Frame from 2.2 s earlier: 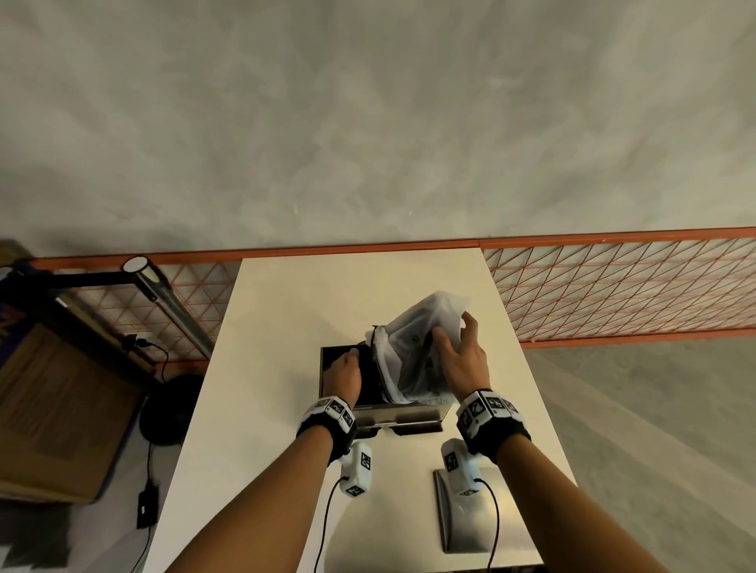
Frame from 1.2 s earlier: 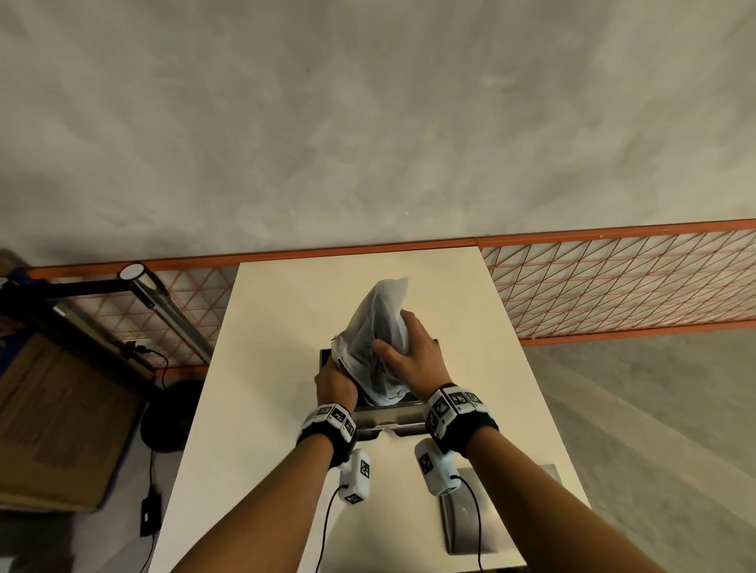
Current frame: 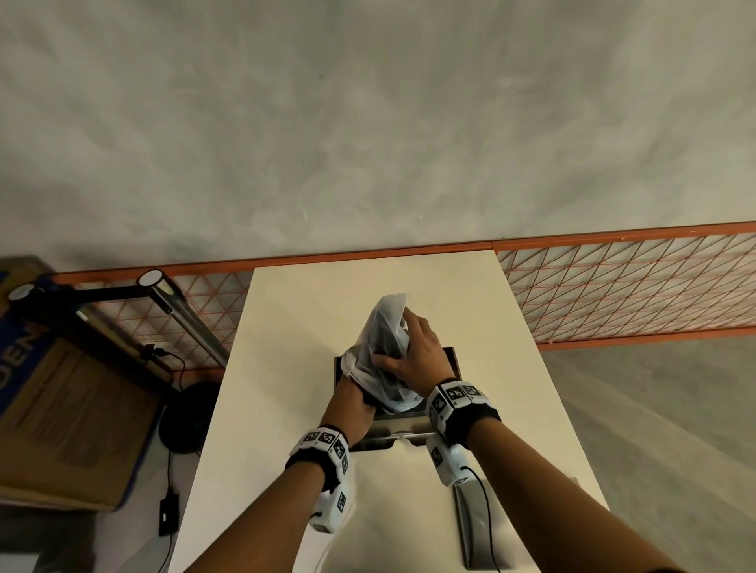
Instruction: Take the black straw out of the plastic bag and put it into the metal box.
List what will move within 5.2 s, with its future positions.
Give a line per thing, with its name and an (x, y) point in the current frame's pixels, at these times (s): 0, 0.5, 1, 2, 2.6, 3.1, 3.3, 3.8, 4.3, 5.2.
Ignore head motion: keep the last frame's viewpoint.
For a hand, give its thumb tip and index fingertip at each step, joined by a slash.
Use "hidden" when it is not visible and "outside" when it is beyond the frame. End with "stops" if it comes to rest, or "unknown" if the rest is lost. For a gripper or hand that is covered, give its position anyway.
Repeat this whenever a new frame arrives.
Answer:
translucent white plastic bag: (379, 350) (387, 360) (383, 356) (391, 355) (388, 353) (395, 341) (398, 348) (395, 345) (395, 342) (417, 339)
bundle of black straws: (378, 372) (385, 384) (379, 382) (387, 380) (384, 387) (383, 380) (383, 381) (382, 383) (380, 382) (398, 383)
left hand: (379, 389)/(375, 350) (405, 413)/(388, 349) (399, 403)/(381, 349) (368, 390)/(360, 354) (379, 403)/(376, 354) (401, 406)/(378, 359) (388, 399)/(372, 362) (383, 399)/(371, 360) (394, 400)/(374, 359) (380, 388)/(383, 353)
right hand: (375, 358)/(399, 309) (403, 393)/(404, 353) (394, 383)/(394, 346) (408, 346)/(415, 337) (383, 363)/(396, 345) (404, 321)/(403, 342) (401, 349)/(410, 345) (404, 351)/(404, 351) (398, 350)/(408, 343) (417, 338)/(420, 348)

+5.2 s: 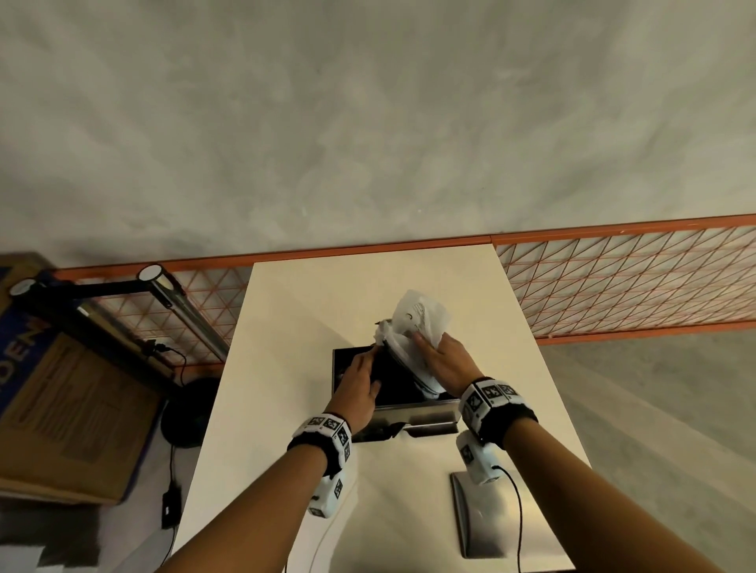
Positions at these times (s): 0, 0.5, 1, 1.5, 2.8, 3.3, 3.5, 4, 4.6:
translucent white plastic bag: (413, 331) (407, 324) (409, 328) (416, 328) (401, 314) (426, 320) (419, 324) (419, 315) (410, 325)
left hand: (378, 380)/(380, 345) (402, 397)/(373, 345) (381, 381)/(374, 348) (399, 389)/(373, 343) (404, 404)/(377, 346) (395, 385)/(376, 347) (404, 397)/(376, 344) (392, 385)/(372, 344) (405, 401)/(377, 344)
right hand: (413, 330)/(417, 340) (410, 321)/(414, 340) (412, 330)/(417, 349) (394, 362)/(418, 346) (398, 324)/(403, 327) (411, 344)/(441, 343) (407, 349)/(435, 345) (421, 324)/(425, 339) (399, 342)/(403, 339)

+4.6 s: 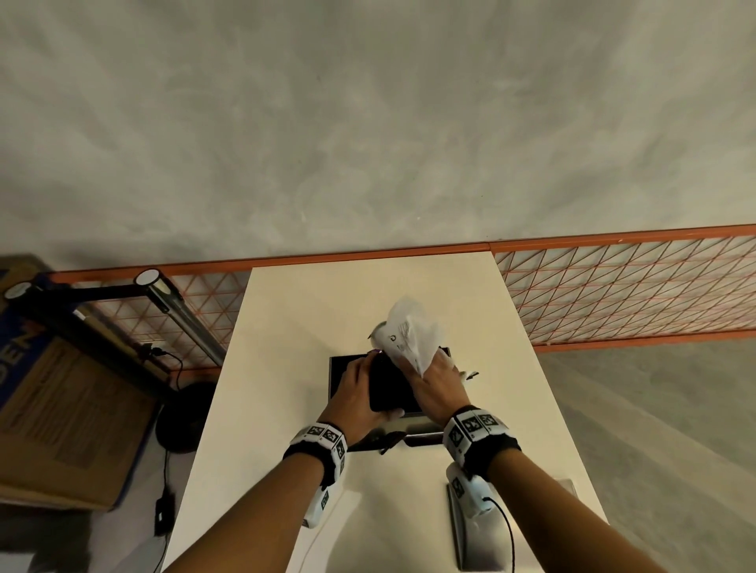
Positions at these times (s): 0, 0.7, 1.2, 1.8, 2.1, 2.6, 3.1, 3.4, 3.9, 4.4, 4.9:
translucent white plastic bag: (408, 334) (397, 328) (393, 317) (450, 303) (397, 332) (434, 301) (440, 315) (413, 334) (384, 333) (404, 307) (434, 275)
bundle of black straws: (392, 383) (391, 384) (390, 381) (408, 375) (391, 387) (409, 376) (408, 377) (397, 385) (388, 383) (394, 374) (401, 376)
left hand: (403, 410)/(375, 352) (378, 383)/(377, 352) (395, 409)/(376, 354) (404, 417)/(376, 354) (401, 414)/(384, 374) (385, 392)/(378, 370) (379, 379)/(376, 360) (403, 416)/(375, 355) (401, 393)/(387, 363) (395, 403)/(385, 364) (388, 387)/(377, 356)
right hand: (396, 352)/(401, 347) (389, 366)/(397, 344) (395, 341)/(402, 343) (443, 312)/(456, 318) (394, 365)/(391, 353) (437, 303)/(440, 332) (445, 321)/(438, 334) (409, 346)/(407, 344) (383, 345)/(380, 343) (405, 313)/(408, 326) (437, 273)/(429, 288)

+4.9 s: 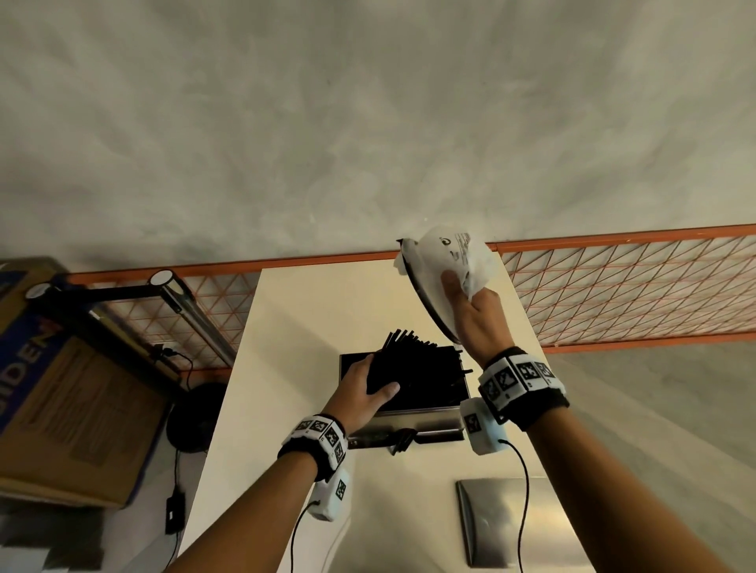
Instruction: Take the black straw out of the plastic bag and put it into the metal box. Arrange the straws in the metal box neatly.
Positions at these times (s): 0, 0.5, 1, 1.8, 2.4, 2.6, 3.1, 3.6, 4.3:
translucent white plastic bag: (444, 271) (385, 322) (292, 426) (225, 531) (272, 475) stops
bundle of black straws: (411, 371) (390, 383) (390, 383) (390, 383) (390, 383) (390, 383) (405, 371) (410, 371) (415, 373)
left hand: (397, 383)/(387, 354) (355, 365)/(361, 362) (275, 409)/(278, 388) (220, 523)/(234, 510) (255, 521)/(203, 502) (258, 489)/(212, 467) (403, 404)/(365, 348) (417, 412)/(393, 351) (420, 412)/(384, 355)
right hand: (447, 270)/(438, 285) (406, 284)/(394, 297) (322, 390)/(327, 413) (270, 526)/(268, 502) (300, 506)/(294, 477) (318, 466)/(309, 441) (442, 354)/(446, 340) (428, 368)/(433, 355) (424, 407)/(446, 371)

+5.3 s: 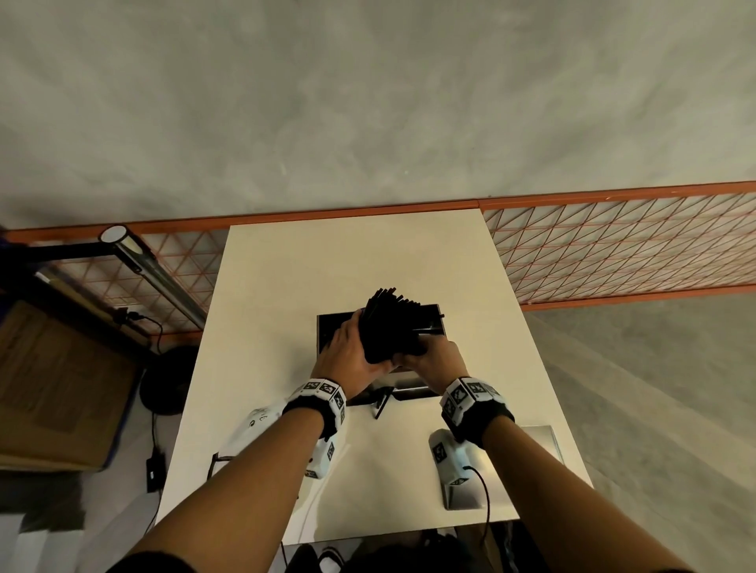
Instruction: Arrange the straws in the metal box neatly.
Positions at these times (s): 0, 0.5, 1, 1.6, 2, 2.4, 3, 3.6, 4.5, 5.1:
bundle of black straws: (391, 325) (390, 325) (390, 325) (393, 323) (410, 326) (410, 325) (429, 323) (416, 316) (437, 312) (399, 331)
left hand: (399, 361)/(356, 311) (400, 363)/(356, 313) (397, 364)/(355, 311) (395, 363)/(359, 309) (390, 356)/(383, 304) (386, 348)/(382, 298) (402, 334)/(417, 291) (398, 326)/(403, 287) (415, 319)/(431, 282) (398, 355)/(381, 318)
right hand: (398, 357)/(405, 356) (389, 355)/(400, 352) (389, 353)/(393, 351) (407, 328)/(413, 334) (413, 339)/(417, 338) (436, 311)/(443, 333) (470, 310)/(470, 311) (437, 305)/(433, 303) (512, 266)/(481, 257) (429, 307)/(430, 295)

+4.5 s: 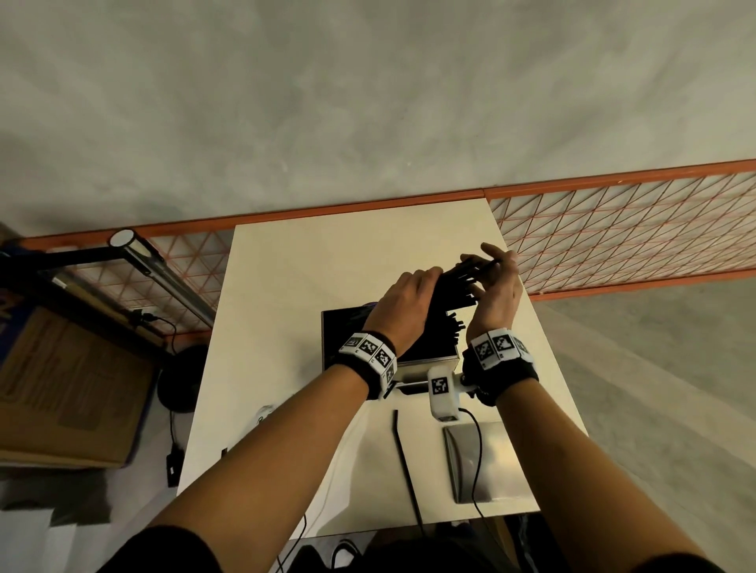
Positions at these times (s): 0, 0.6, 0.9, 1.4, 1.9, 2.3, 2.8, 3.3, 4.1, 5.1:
bundle of black straws: (441, 305) (403, 325) (399, 328) (410, 328) (410, 328) (407, 328) (398, 329) (394, 327) (406, 329) (404, 330)
single black straw: (406, 470) (406, 470) (406, 470) (406, 470) (404, 458) (432, 346) hidden hidden hidden hidden
left hand: (418, 312)/(433, 275) (403, 349)/(385, 312) (404, 361)/(377, 309) (404, 361)/(377, 310) (404, 357)/(376, 307) (388, 333)/(377, 307) (401, 347)/(380, 307) (402, 354)/(376, 306) (389, 340)/(374, 309) (404, 359)/(380, 310)
right hand: (515, 256)/(483, 247) (432, 300)/(434, 287) (424, 309)/(422, 304) (398, 439)/(412, 431) (392, 441)/(403, 434) (445, 343)/(443, 342) (416, 316)/(421, 309) (399, 335)/(408, 301) (416, 354)/(433, 336) (419, 366)/(420, 346)

